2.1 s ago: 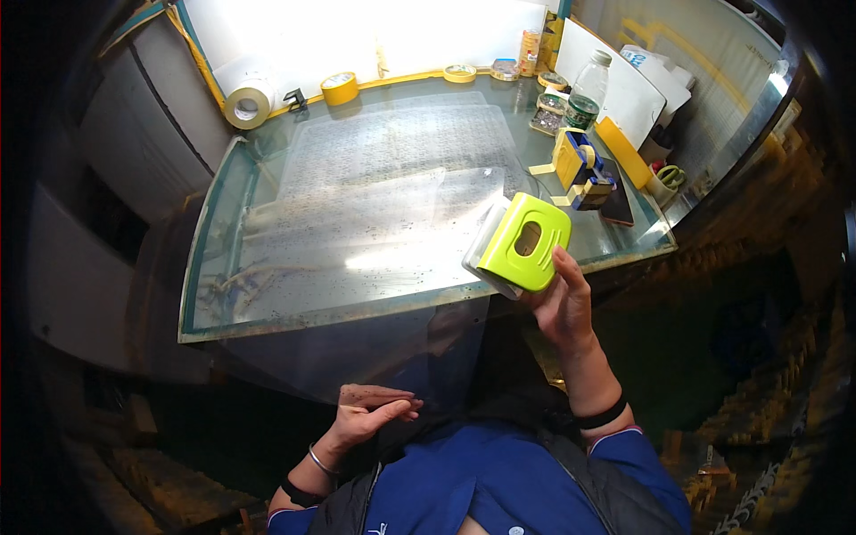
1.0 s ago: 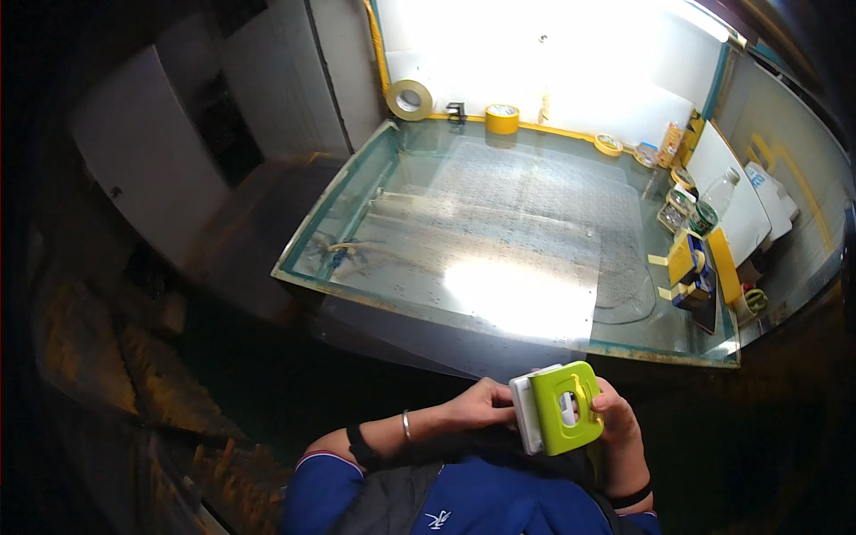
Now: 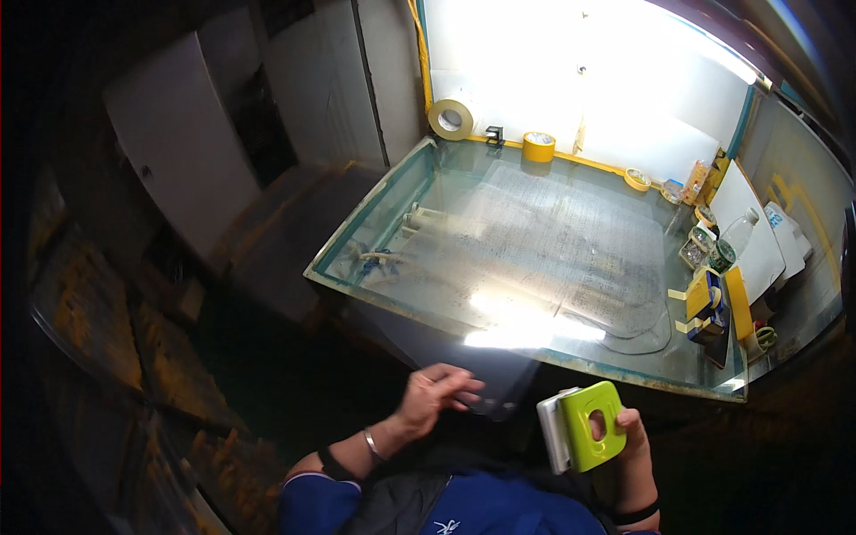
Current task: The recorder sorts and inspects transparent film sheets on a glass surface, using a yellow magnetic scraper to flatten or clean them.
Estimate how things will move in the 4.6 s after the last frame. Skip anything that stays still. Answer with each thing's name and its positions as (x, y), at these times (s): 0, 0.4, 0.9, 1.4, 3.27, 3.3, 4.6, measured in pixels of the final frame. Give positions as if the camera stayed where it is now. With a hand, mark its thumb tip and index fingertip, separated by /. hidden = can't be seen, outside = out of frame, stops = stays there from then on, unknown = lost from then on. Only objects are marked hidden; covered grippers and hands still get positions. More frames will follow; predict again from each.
lime green hole punch: (583, 427) (617, 433) (611, 451) (631, 402) (633, 378) (632, 377) (617, 378)
clear film sheets with faint print: (488, 301) (510, 299) (531, 305) (482, 274) (509, 308) (513, 307) (521, 309)
left hand: (463, 376)/(469, 376) (458, 380)/(466, 379) (459, 354)/(465, 355) (454, 359)/(472, 366) (530, 383)/(536, 379) (535, 378)/(541, 374) (538, 389)/(547, 387)
right hand: (623, 416)/(589, 419) (648, 416)/(606, 405) (650, 434)/(615, 418) (667, 393)/(623, 373) (662, 390)/(642, 373) (661, 388)/(643, 370) (646, 386)/(632, 366)

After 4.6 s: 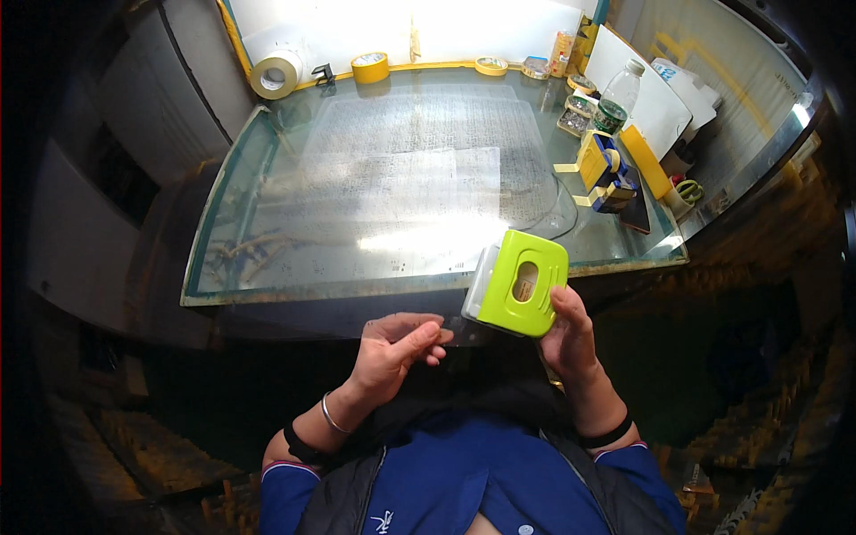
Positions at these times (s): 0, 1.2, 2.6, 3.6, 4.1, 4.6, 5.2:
lime green hole punch: (518, 284) (519, 247) (549, 188) (524, 235) (558, 235) (453, 341) (518, 339)
clear film sheets with faint print: (372, 246) (362, 259) (371, 271) (361, 259) (364, 258) (366, 231) (363, 234)
left hand: (427, 327)/(439, 321) (422, 371)/(430, 366) (404, 407)/(409, 405) (413, 385)/(419, 381) (418, 372)/(425, 367) (417, 343)/(421, 337) (421, 323)/(432, 319)
right hand: (557, 284)/(533, 263) (557, 251)/(538, 236) (586, 197)/(568, 185) (564, 244)/(539, 226) (595, 245)/(573, 227) (495, 328)/(441, 301) (563, 327)/(512, 313)

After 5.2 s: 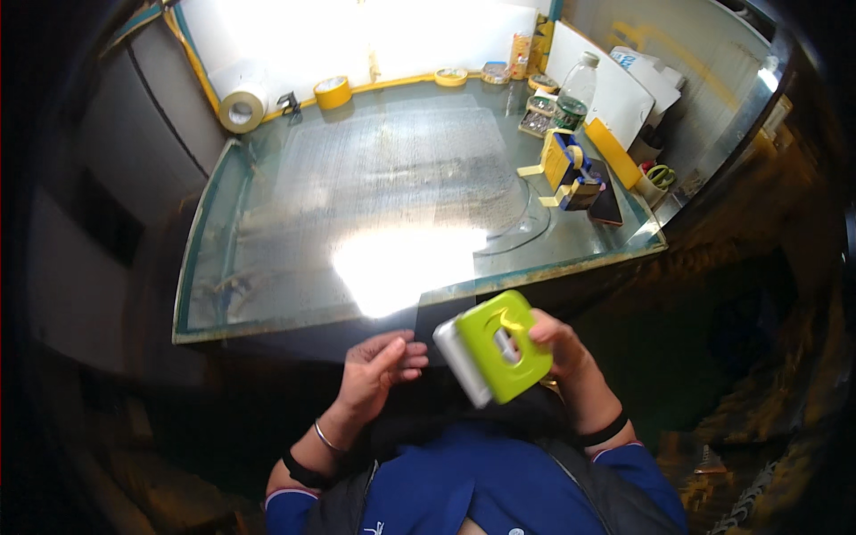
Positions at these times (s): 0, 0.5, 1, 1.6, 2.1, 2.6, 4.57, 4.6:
lime green hole punch: (494, 348) (506, 277) (502, 279) (503, 272) (506, 237) (504, 237) (524, 186) (525, 186)
clear film sheets with faint print: (334, 261) (344, 262) (341, 260) (347, 263) (355, 275) hidden hidden hidden
left hand: (398, 341)/(410, 336) (384, 324)/(390, 307) (388, 324)/(393, 305) (387, 336)/(395, 319) (389, 363)/(397, 348) unknown
right hand: (535, 332)/(486, 323) (550, 277)/(518, 261) (546, 274)/(508, 264) (549, 271)/(517, 257) (553, 234)/(522, 222) (549, 236)/(515, 226) (573, 189)/(538, 179) (573, 190)/(537, 179)

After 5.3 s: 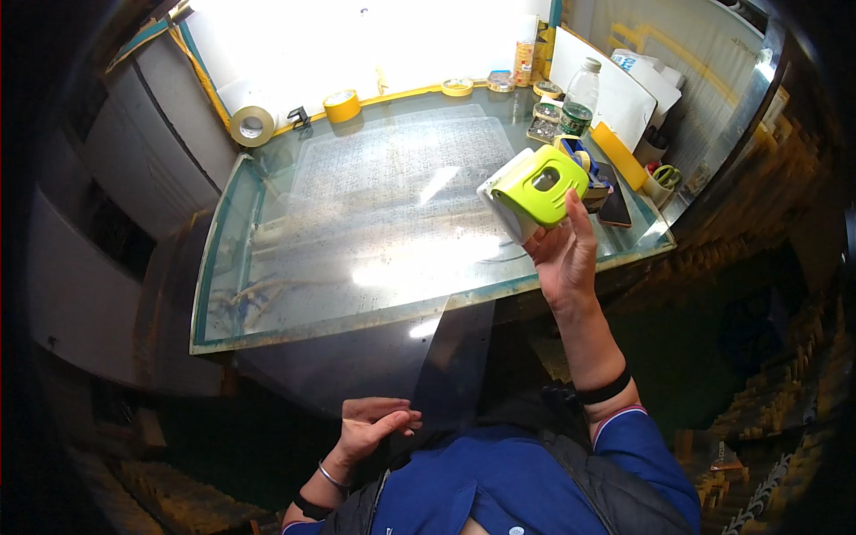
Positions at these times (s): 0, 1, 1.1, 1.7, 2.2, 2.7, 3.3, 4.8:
lime green hole punch: (535, 190) (519, 245) (516, 245) (539, 332) (511, 364) (541, 382) (508, 373) (527, 347)
clear film sheets with faint print: (372, 297) (369, 284) (369, 284) (362, 287) (342, 302) (361, 298) (208, 284) hidden
left hand: (402, 414)/(408, 404) (411, 396)/(417, 383) (412, 396)/(416, 383) (409, 367)/(419, 356) (298, 352)/(332, 343) (273, 356)/(268, 347) (174, 374)/(174, 369) (296, 248)/(276, 214)
right hand: (574, 196)/(550, 183) (560, 253)/(535, 235) (557, 254)/(536, 238) (584, 316)/(541, 308) (543, 333)/(476, 337) (579, 365)/(505, 350) (544, 349)/(490, 330) (560, 326)/(506, 318)

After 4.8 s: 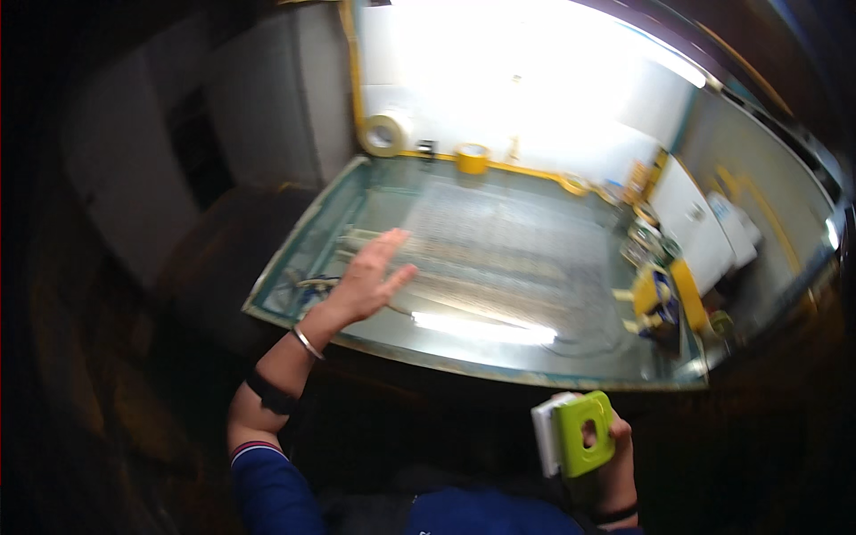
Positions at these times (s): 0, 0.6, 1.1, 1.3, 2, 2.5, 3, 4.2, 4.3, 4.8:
lime green hole punch: (575, 433) (625, 456) (631, 457) (628, 459) (601, 424) (610, 433) (568, 441) (600, 393) stops
clear film sheets with dense black print: (498, 254) (487, 296) (512, 231) (497, 228) (485, 291) (470, 307) (464, 318) (478, 317) stops
left hand: (412, 273)/(402, 233) (488, 409)/(499, 335) (468, 296)/(510, 285) (483, 301)/(496, 274) (429, 389)/(426, 354) (439, 381)/(440, 370) (476, 440)/(480, 444) (497, 391)/(501, 385) (499, 388)/(504, 385) (502, 391)/(508, 385)
right hand: (611, 424)/(564, 405) (673, 445)/(623, 423) (671, 455)/(628, 416) (669, 456)/(626, 422) (633, 419)/(609, 408) (646, 428)/(612, 413) (608, 426)/(576, 441) (636, 398)/(610, 382) stops

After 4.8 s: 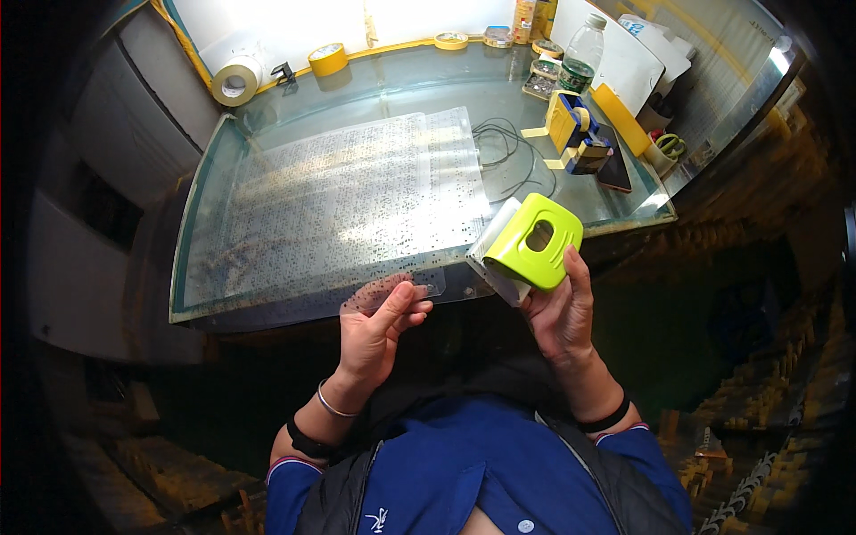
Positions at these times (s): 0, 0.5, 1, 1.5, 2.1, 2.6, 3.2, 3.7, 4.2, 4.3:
lime green hole punch: (527, 246) (517, 249) (520, 232) (514, 209) (509, 208) (517, 206) (551, 146) stops
clear film sheets with dense black print: (354, 210) (351, 212) (350, 221) (347, 241) (349, 244) (350, 245) stops
left hand: (401, 289)/(410, 279) (397, 294)/(406, 286) (387, 304)/(396, 295) (388, 340)/(395, 335) unknown
right hand: (576, 248)/(538, 232) (559, 253)/(538, 246) (563, 227)/(529, 216) (561, 203)/(527, 195) (556, 206)/(521, 194) (563, 206)/(532, 193) (601, 150)/(565, 139) (599, 145)/(561, 136) (584, 150)/(561, 140) (588, 149)/(559, 136)

